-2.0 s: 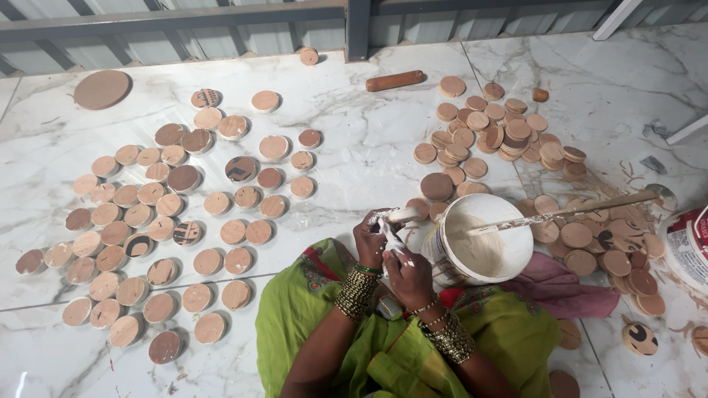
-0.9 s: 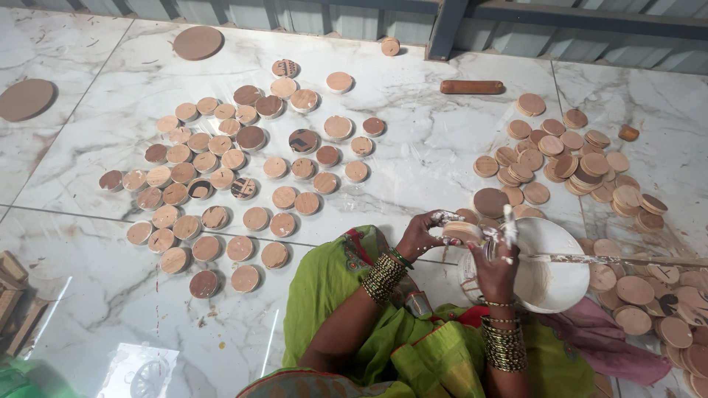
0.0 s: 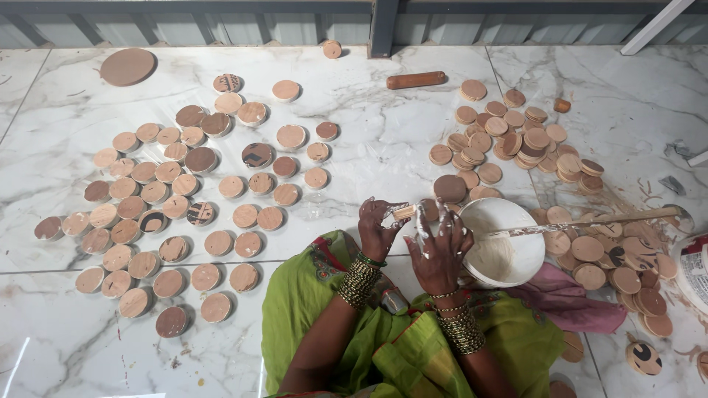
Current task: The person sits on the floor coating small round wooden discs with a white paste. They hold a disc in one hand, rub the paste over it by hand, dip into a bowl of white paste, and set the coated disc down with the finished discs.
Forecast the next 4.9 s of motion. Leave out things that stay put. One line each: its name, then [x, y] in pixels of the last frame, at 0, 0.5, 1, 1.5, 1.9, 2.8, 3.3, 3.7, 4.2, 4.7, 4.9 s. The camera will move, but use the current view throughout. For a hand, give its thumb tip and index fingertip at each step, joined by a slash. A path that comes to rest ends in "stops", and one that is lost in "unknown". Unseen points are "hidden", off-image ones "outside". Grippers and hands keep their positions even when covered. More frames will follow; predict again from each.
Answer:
small round wooden disc: [407, 211] [409, 210] [388, 206] [380, 213] [370, 224] [371, 230] [380, 230] [415, 231] [425, 218] stops
left hand: [405, 219]/[400, 205] [406, 219]/[400, 204] [386, 217]/[375, 207] [377, 223]/[365, 210] [366, 235]/[355, 221] [367, 242]/[362, 223] [375, 242]/[364, 225] [409, 239]/[395, 224] [421, 230]/[411, 214] [417, 226]/[405, 213] [414, 227]/[405, 212]
right hand: [406, 239]/[421, 207] [416, 233]/[426, 205] [441, 236]/[450, 219] [472, 286]/[469, 282] [461, 299]/[455, 297] [459, 307]/[451, 309] [459, 281]/[451, 280] [466, 251]/[457, 252] [445, 238]/[445, 236] [424, 243]/[435, 222] [411, 249]/[421, 222]

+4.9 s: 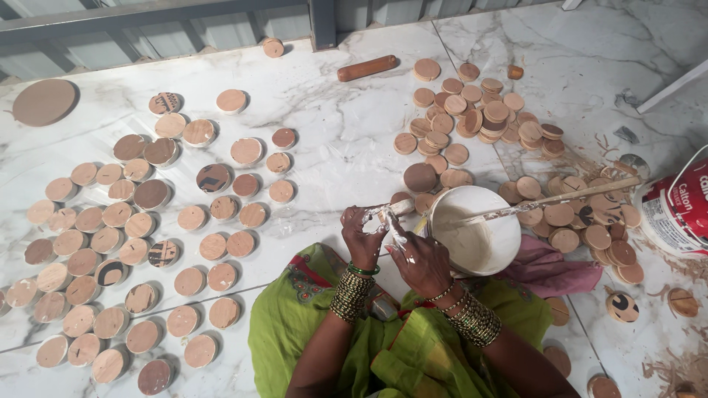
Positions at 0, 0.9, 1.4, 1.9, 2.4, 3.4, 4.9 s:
small round wooden disc: [398, 208] [396, 205] [393, 205] [386, 204] [390, 204] [389, 201] [367, 204]
left hand: [391, 222]/[380, 209] [388, 217]/[363, 189] [390, 214]/[358, 182] [386, 214]/[356, 183] [387, 215]/[364, 183] [390, 213]/[371, 204] [369, 216]/[351, 205]
right hand: [392, 247]/[397, 218] [397, 241]/[399, 218] [398, 237]/[400, 215] [405, 238]/[400, 210] [416, 220]/[410, 198] [407, 217]/[416, 192] [458, 223]/[465, 214]

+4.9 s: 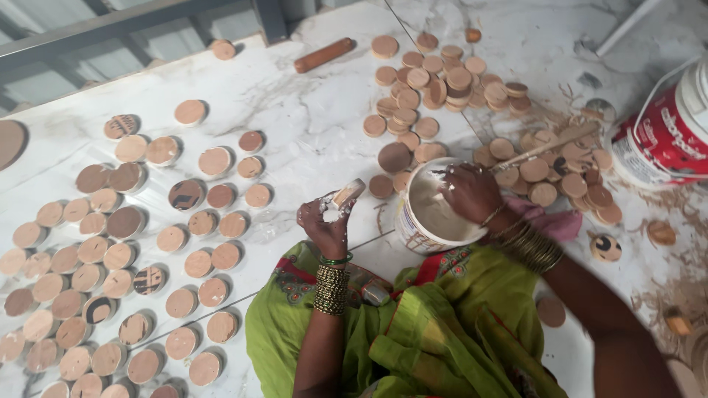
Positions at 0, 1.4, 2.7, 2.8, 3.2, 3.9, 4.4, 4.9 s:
small round wooden disc: [347, 193] [346, 197] [373, 195] [373, 193] [376, 195] stops
long wooden stirring stick: [522, 157] [514, 216] [514, 207] stops
left hand: [352, 205]/[332, 197] [349, 208]/[330, 200] [375, 208]/[354, 202] [374, 208]/[352, 202] [376, 207]/[355, 199] [378, 206]/[354, 196] [380, 207]/[359, 197] [382, 204]/[363, 193]
right hand: [440, 196]/[445, 185] [420, 232]/[412, 224] [445, 199]/[441, 197] [446, 206]/[436, 203] [448, 203]/[442, 198] [450, 199]/[440, 195] [444, 184]/[438, 180] [411, 187]/[409, 178]

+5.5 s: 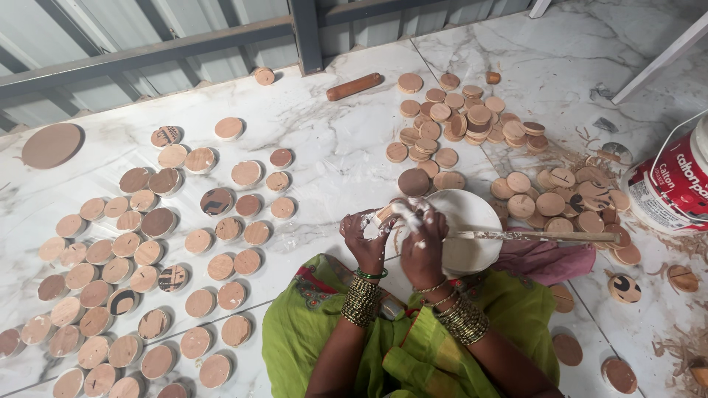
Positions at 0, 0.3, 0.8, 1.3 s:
right hand: [411, 232]/[404, 208] [412, 232]/[411, 210] [398, 242]/[394, 216] [413, 223]/[415, 205]

